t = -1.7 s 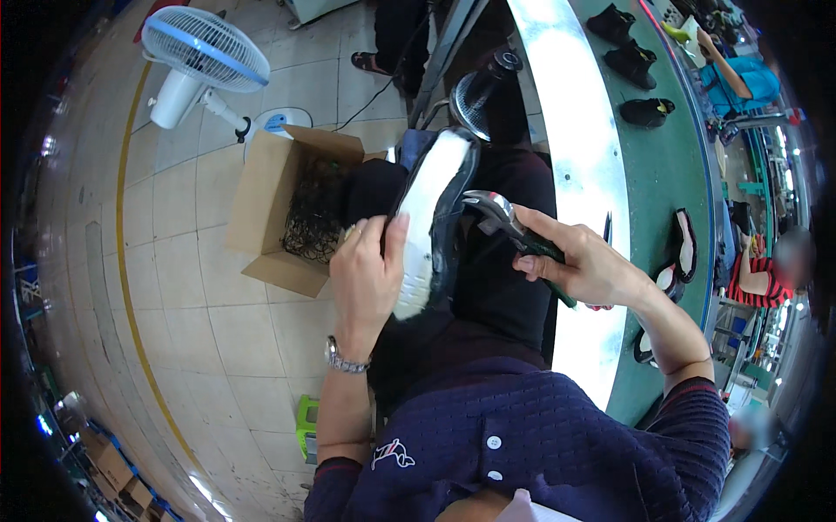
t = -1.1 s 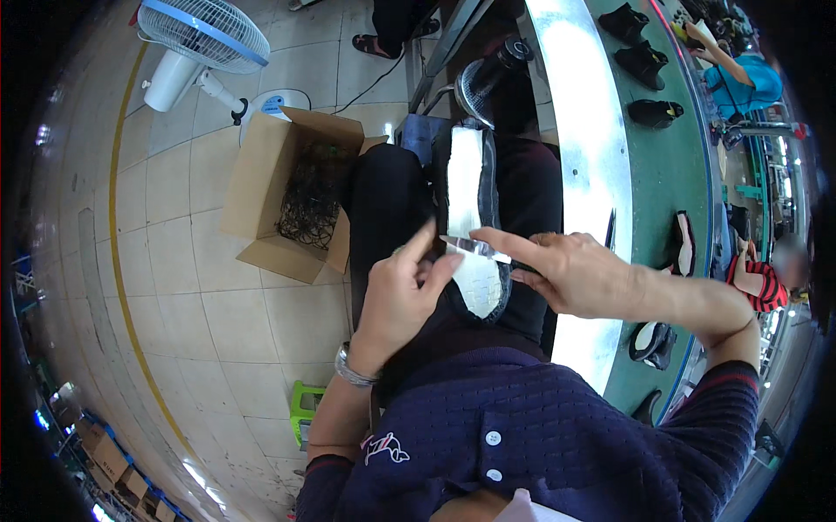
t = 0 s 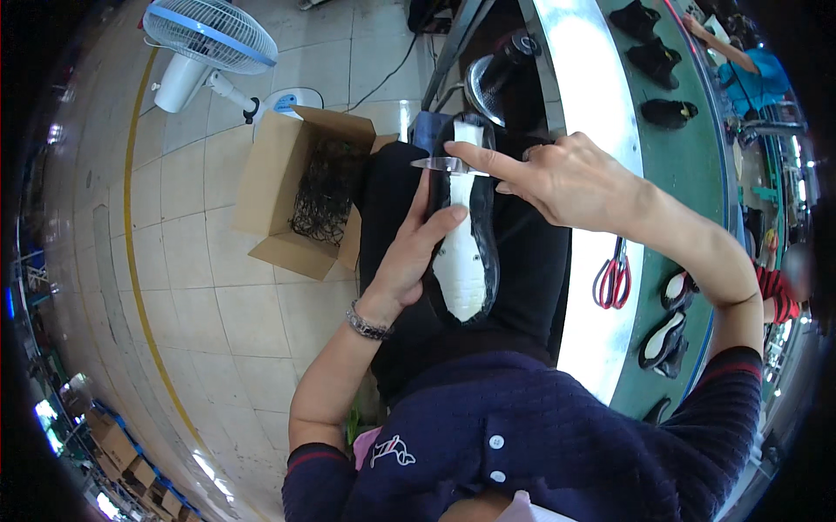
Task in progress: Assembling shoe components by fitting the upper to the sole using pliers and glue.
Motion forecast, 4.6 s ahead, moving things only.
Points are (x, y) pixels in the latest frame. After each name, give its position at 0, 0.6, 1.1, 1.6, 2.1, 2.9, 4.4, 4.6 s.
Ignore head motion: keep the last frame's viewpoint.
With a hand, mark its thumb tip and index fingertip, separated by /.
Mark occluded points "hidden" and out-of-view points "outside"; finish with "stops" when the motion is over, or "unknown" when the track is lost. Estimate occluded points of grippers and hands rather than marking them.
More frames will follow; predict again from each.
black ankle boot with white insole: (464, 219) (463, 226) (465, 230) (474, 233) (472, 234) (476, 238) (540, 206) (549, 245)
green-handled lasting pliers: (477, 170) (473, 206) (523, 253) (503, 273) (469, 263) (451, 354) (588, 254) (571, 297)
left hand: (464, 208)/(441, 166) (475, 241)/(436, 172) (417, 235)/(442, 198) (449, 243)/(435, 198) (462, 271)/(431, 210) (479, 297)/(434, 222) (489, 289)/(452, 187) (480, 318)/(447, 196)
right hand: (499, 188)/(453, 138) (501, 229)/(452, 176) (544, 267)/(480, 259) (542, 250)/(470, 255) (515, 245)/(434, 230) (496, 311)/(431, 310) (590, 246)/(574, 244) (556, 320)/(549, 299)

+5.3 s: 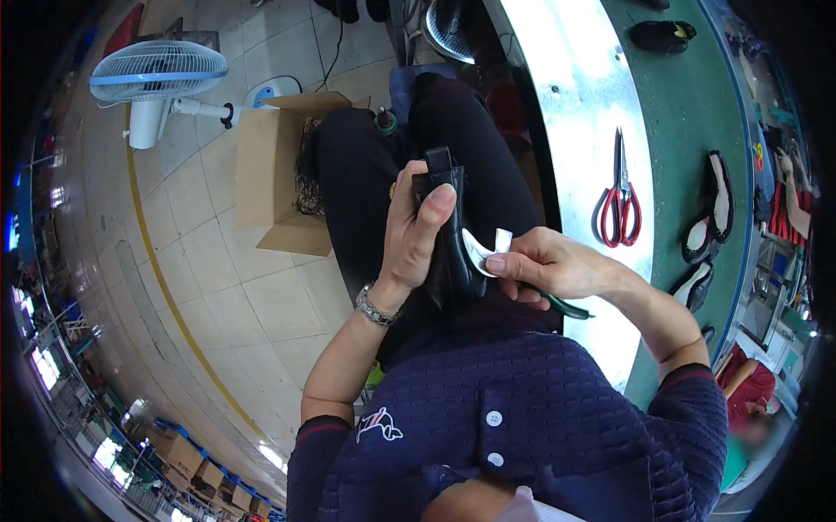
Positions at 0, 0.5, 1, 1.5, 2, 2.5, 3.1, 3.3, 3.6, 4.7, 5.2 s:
black ankle boot with white insole: (449, 235) (441, 204) (446, 202) (403, 214) (523, 130) (693, 155) stops
black ankle boot with white insole: (661, 37) (661, 37) (661, 37) (661, 37) (661, 37) (661, 37) (668, 64) (566, 108) (409, 136) (407, 165) (405, 162)
green-handled lasting pliers: (522, 277) (578, 143) (605, 157) (605, 157) (605, 157) (605, 157) (605, 157) (605, 157) (605, 157) (426, 116) (432, 116)
left hand: (444, 190)/(443, 183) (421, 146)/(434, 155) (435, 154)/(439, 169) (353, 162)/(395, 155) (346, 86)/(401, 74) (409, 116)/(439, 117) (494, 160)/(478, 68) (519, 196)/(512, 60) (442, 215)/(374, 120) (365, 93)/(363, 72) (363, 98)/(359, 71)
right hand: (485, 258)/(522, 300) (570, 151)/(575, 154) (448, 269)/(470, 195) (463, 275)/(448, 197) (569, 226)/(575, 185) (665, 64)/(683, 61) (725, 47)/(719, 70) (649, 28)/(643, 59) (525, 90)/(526, 65) (419, 123)/(414, 80) (447, 156)/(417, 87)

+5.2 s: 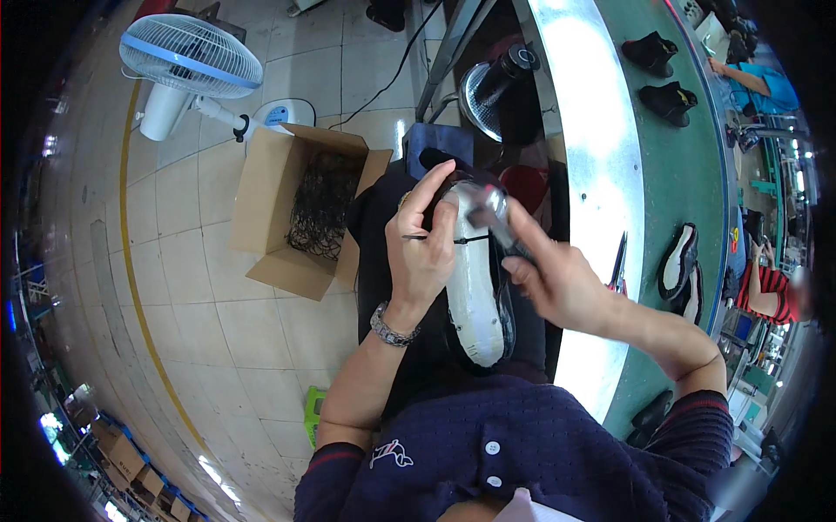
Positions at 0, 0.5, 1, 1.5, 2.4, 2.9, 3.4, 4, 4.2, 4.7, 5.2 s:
black ankle boot with white insole: (475, 271) (474, 267) (475, 272) (467, 266) (459, 270) (469, 268) (461, 268) (466, 267) (466, 267) (535, 179) (496, 154)
green-handled lasting pliers: (509, 235) (527, 238) (515, 236) (486, 187) (585, 222) (585, 222) (585, 222) (585, 222) (585, 222) (583, 203) (604, 194)
red-handled scissors: (618, 270) (618, 270) (618, 270) (618, 270) (618, 270) (621, 289) (514, 313) (580, 332) (615, 289) stops
thin black tie string: (462, 240) (462, 240) (462, 240) (462, 240) (462, 240) (462, 240) (449, 230) (232, 284) (290, 215) hidden hidden
left hand: (449, 196)/(449, 163) (444, 190)/(445, 159) (443, 167)/(447, 158) (447, 178)/(442, 156) (464, 169)/(465, 164) (433, 226)/(414, 144) (439, 230)/(436, 218) (176, 329)/(169, 293) (297, 228)/(268, 202) (545, 182)/(536, 137) (512, 99)/(486, 112)
right hand: (512, 273)/(506, 205) (520, 253)/(501, 174) (508, 250)/(501, 178) (512, 212)/(483, 139) (597, 254)/(614, 234) (607, 313)/(608, 299) (537, 334)/(507, 358) (565, 313)/(561, 308) (600, 303)/(612, 295) (570, 212)/(591, 198) (595, 209)/(585, 163)

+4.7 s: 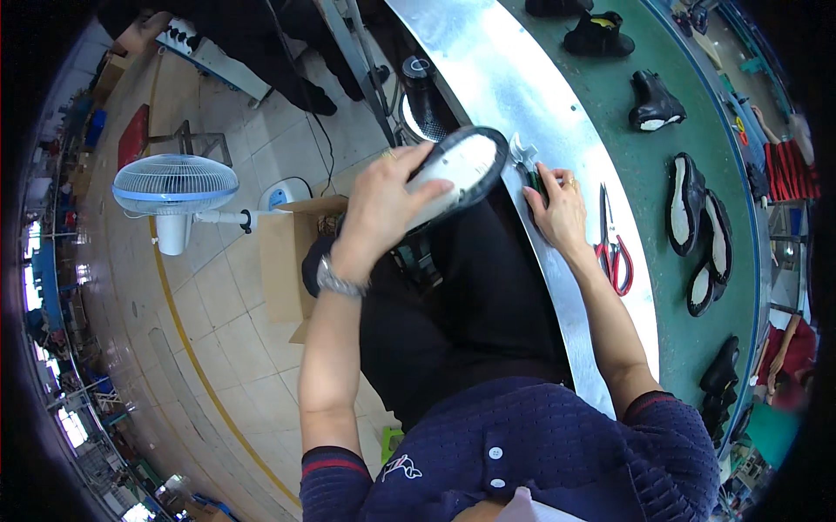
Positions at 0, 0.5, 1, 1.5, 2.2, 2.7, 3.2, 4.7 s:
black ankle boot with white insole: (444, 183) (408, 176) (425, 188) (418, 180) stops
green-handled lasting pliers: (532, 176) (508, 164) (469, 179) (438, 146) (462, 122) (439, 153) (452, 210) (383, 193)
left hand: (449, 182)/(429, 145) (395, 123)/(383, 145) (444, 216)/(411, 163) (437, 198)/(416, 161) (440, 201)/(413, 160) (440, 198)/(413, 161) (395, 180)/(377, 138) (395, 239)/(366, 192)
right hand: (530, 191)/(548, 166) (515, 182)/(499, 140) (488, 212)/(467, 163) (466, 163)/(438, 118) (466, 138)/(455, 99) (468, 166)/(432, 112) (464, 215)/(448, 190) (429, 199)/(388, 143)

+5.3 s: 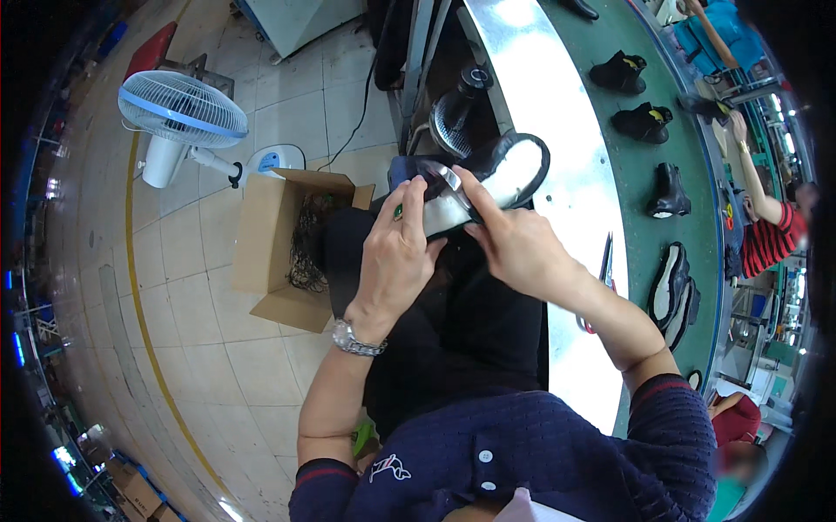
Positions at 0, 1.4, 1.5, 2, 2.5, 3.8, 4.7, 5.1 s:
black ankle boot with white insole: (470, 192) (430, 274) (429, 273) (425, 282) (426, 275) (429, 269) (427, 275) (429, 266)
green-handled lasting pliers: (468, 198) (436, 306) (440, 297) (398, 216) (387, 260) (388, 341) (407, 404) (419, 351)
left hand: (432, 243)/(419, 178) (387, 259)/(409, 233) (397, 257)/(405, 226) (406, 260)/(397, 224) (416, 277)/(403, 232) (414, 313)/(391, 271) (448, 354)/(386, 260) (445, 362)/(390, 261)
right hand: (479, 230)/(466, 164) (477, 322)/(427, 286) (483, 311)/(429, 280) (433, 233)/(377, 193) (438, 268)/(382, 232) (453, 309)/(366, 317) (468, 359)/(385, 388) (466, 339)/(401, 355)

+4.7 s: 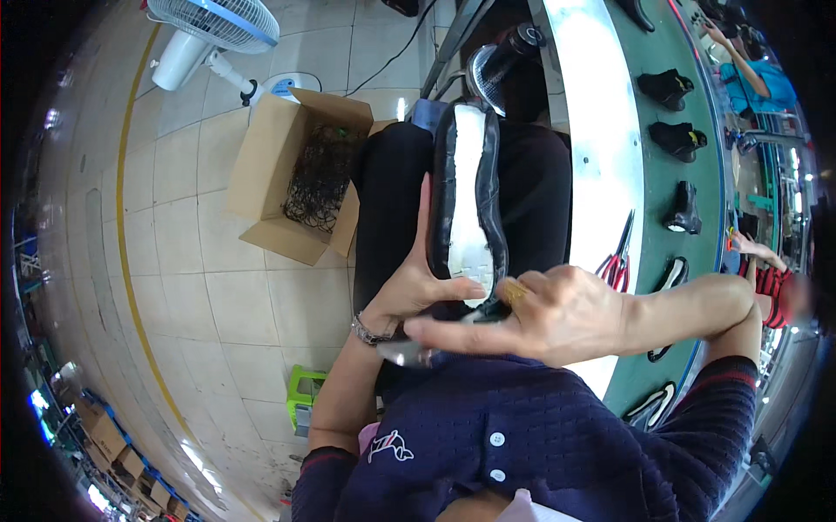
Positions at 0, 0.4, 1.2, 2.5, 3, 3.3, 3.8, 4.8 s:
black ankle boot with white insole: (468, 206) (470, 201) (464, 200) (616, 233) (677, 267) stops
black ankle boot with white insole: (677, 140) (677, 140) (677, 140) (677, 140) (677, 140) (678, 149) (629, 180) (446, 194)
green-handled lasting pliers: (457, 333) (477, 273) (597, 217) (627, 223) (627, 223) (627, 223) (627, 223) (616, 204)
left hand: (483, 292)/(428, 181) (479, 301)/(434, 182) (506, 260)/(462, 146) (621, 251)/(589, 146) (554, 232)/(552, 193) (535, 237)/(535, 195) (582, 247)/(595, 132) (467, 163)/(443, 143)
right hand: (511, 298)/(427, 313) (510, 277)/(447, 278) (599, 223)/(578, 202) (652, 277)/(645, 267) (684, 211)/(696, 208) (681, 135)/(684, 142) (696, 129)/(686, 160) (617, 215)/(617, 204)

